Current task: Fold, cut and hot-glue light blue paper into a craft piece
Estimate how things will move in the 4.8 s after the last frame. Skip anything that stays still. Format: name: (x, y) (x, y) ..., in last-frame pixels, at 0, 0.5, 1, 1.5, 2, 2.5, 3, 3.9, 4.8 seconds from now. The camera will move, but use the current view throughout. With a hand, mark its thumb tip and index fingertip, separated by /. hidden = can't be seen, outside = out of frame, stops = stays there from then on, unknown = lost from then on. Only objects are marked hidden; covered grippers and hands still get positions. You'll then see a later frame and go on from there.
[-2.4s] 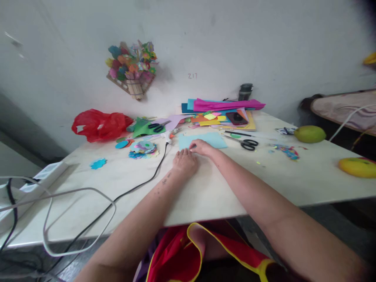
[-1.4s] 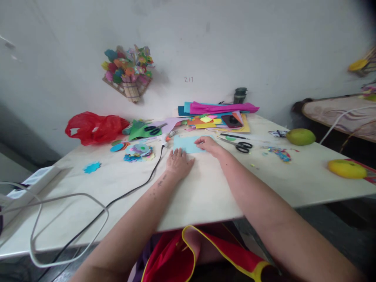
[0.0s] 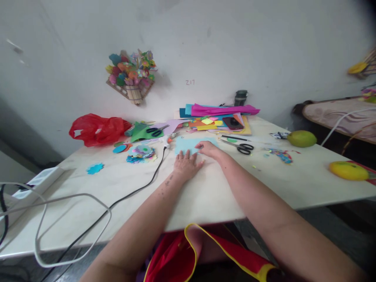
left hand: (204, 162)/(196, 153) (199, 161)/(190, 154) (205, 160)/(198, 152) (210, 162)/(202, 154) (209, 161)/(204, 153) (209, 159)/(207, 158) (207, 158)/(207, 154) (199, 154)/(202, 153) (198, 153)/(200, 152)
right hand: (200, 152)/(194, 148) (201, 144)/(198, 143) (206, 153)/(205, 154) (209, 153)/(208, 148) (211, 151)/(212, 141) (218, 146)/(214, 142) (215, 150)/(213, 151) (213, 150)/(212, 152) (208, 150)/(207, 152)

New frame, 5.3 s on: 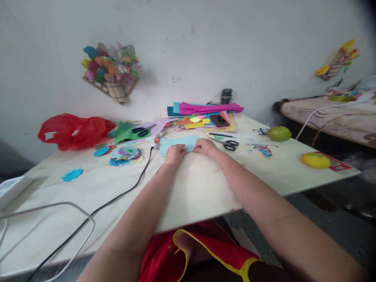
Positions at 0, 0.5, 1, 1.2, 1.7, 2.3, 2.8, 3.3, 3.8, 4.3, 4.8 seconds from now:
left hand: (185, 153)/(187, 152) (186, 152)/(186, 153) (185, 151)/(185, 152) (185, 151)/(184, 153) (184, 151)/(182, 152) (189, 149)/(183, 141) (190, 150)/(183, 143) (190, 149)/(183, 143) (190, 149)/(183, 143) (190, 149)/(182, 143) (177, 152)/(175, 147)
right hand: (195, 150)/(195, 150) (195, 151)/(197, 151) (195, 150)/(198, 152) (195, 150)/(198, 151) (193, 150)/(198, 152) (192, 151)/(198, 152) (199, 151)/(202, 151) (202, 150)/(207, 150) (202, 149)/(208, 148) (198, 140)/(196, 139) (189, 150)/(188, 150)

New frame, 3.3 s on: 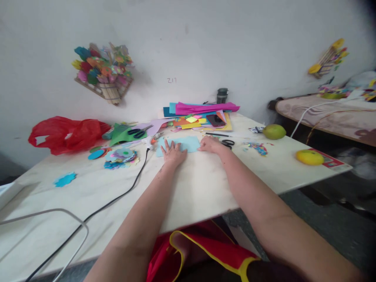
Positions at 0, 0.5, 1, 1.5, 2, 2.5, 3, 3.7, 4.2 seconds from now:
left hand: (186, 150)/(180, 144) (187, 150)/(179, 144) (187, 150)/(179, 143) (173, 153)/(172, 148) (169, 154)/(168, 155) (169, 153)/(167, 155) (170, 152)/(171, 151) (181, 161)/(179, 156) (180, 160)/(177, 154)
right hand: (198, 150)/(203, 150) (199, 149)/(205, 148) (194, 141)/(193, 139) (185, 151)/(184, 151) (180, 153)/(183, 153) (178, 153)/(183, 153) (178, 153)/(184, 151) (181, 152)/(183, 151) (171, 145)/(169, 146)

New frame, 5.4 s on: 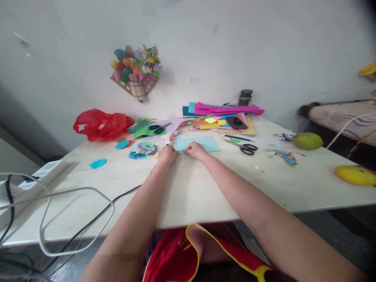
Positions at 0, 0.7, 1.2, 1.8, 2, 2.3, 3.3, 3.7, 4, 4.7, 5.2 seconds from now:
light blue paper sheet: (198, 143) (200, 143) (199, 143) (199, 142) (199, 142) (200, 144) (206, 145) (204, 146) stops
left hand: (177, 152)/(175, 153) (177, 154)/(175, 155) (175, 150)/(177, 146) (187, 158)/(186, 157) (193, 159)/(184, 156) (194, 159)/(184, 153) (198, 157)/(188, 155) (193, 158)/(185, 152) (187, 156)/(182, 147) (189, 156)/(183, 152) (188, 156)/(184, 151)
right hand: (183, 151)/(186, 153) (182, 152)/(186, 152) (183, 153)/(186, 152) (186, 153)/(185, 152) (187, 152)/(186, 151) (188, 152)/(187, 151) (194, 143)/(191, 143) (191, 152)/(186, 150) (188, 152)/(184, 151) (189, 153)/(185, 150) (186, 151)/(182, 146)

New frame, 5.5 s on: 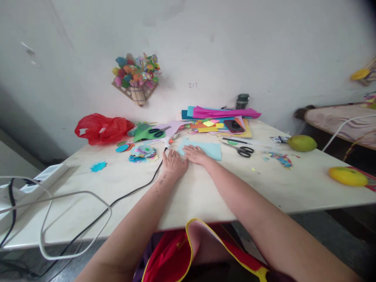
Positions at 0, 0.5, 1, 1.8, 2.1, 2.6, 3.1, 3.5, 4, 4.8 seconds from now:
light blue paper sheet: (201, 149) (197, 152) (198, 149) (190, 153) (191, 154) (192, 152) (191, 153) (193, 157) stops
white hot glue gun: (171, 141) (171, 141) (171, 141) (171, 141) (171, 141) (170, 139) (180, 128) (193, 129) (193, 120) (205, 126)
left hand: (186, 158)/(180, 152) (188, 156)/(185, 152) (198, 157)/(192, 150) (184, 151)/(182, 145) (172, 146)/(166, 144) (168, 143)/(165, 145) (174, 129)/(175, 138) (190, 134)/(186, 137) (196, 132)/(197, 142) (198, 144)/(193, 141)
right hand: (185, 154)/(182, 148) (194, 147)/(190, 141) (197, 151)/(201, 146) (188, 150)/(191, 146) (190, 149)/(191, 146) (189, 149)/(191, 151) (188, 141)/(188, 149) (191, 127)/(188, 136) (195, 125)/(187, 131) (196, 128)/(198, 131)

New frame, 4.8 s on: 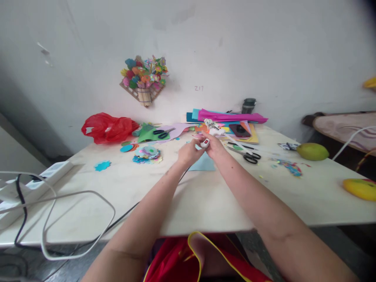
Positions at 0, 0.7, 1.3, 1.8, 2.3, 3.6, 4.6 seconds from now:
light blue paper sheet: (203, 162) (198, 161) (196, 163) stops
white hot glue gun: (212, 130) (201, 132) (203, 139) stops
left hand: (203, 148)/(198, 144) (185, 157)/(187, 157) (184, 153)/(183, 153) (184, 153)/(183, 153) (184, 153)/(183, 153) stops
right hand: (202, 132)/(204, 135) (193, 137)/(194, 139) (196, 144)/(197, 146) (196, 145)/(199, 149) (195, 145)/(198, 149) stops

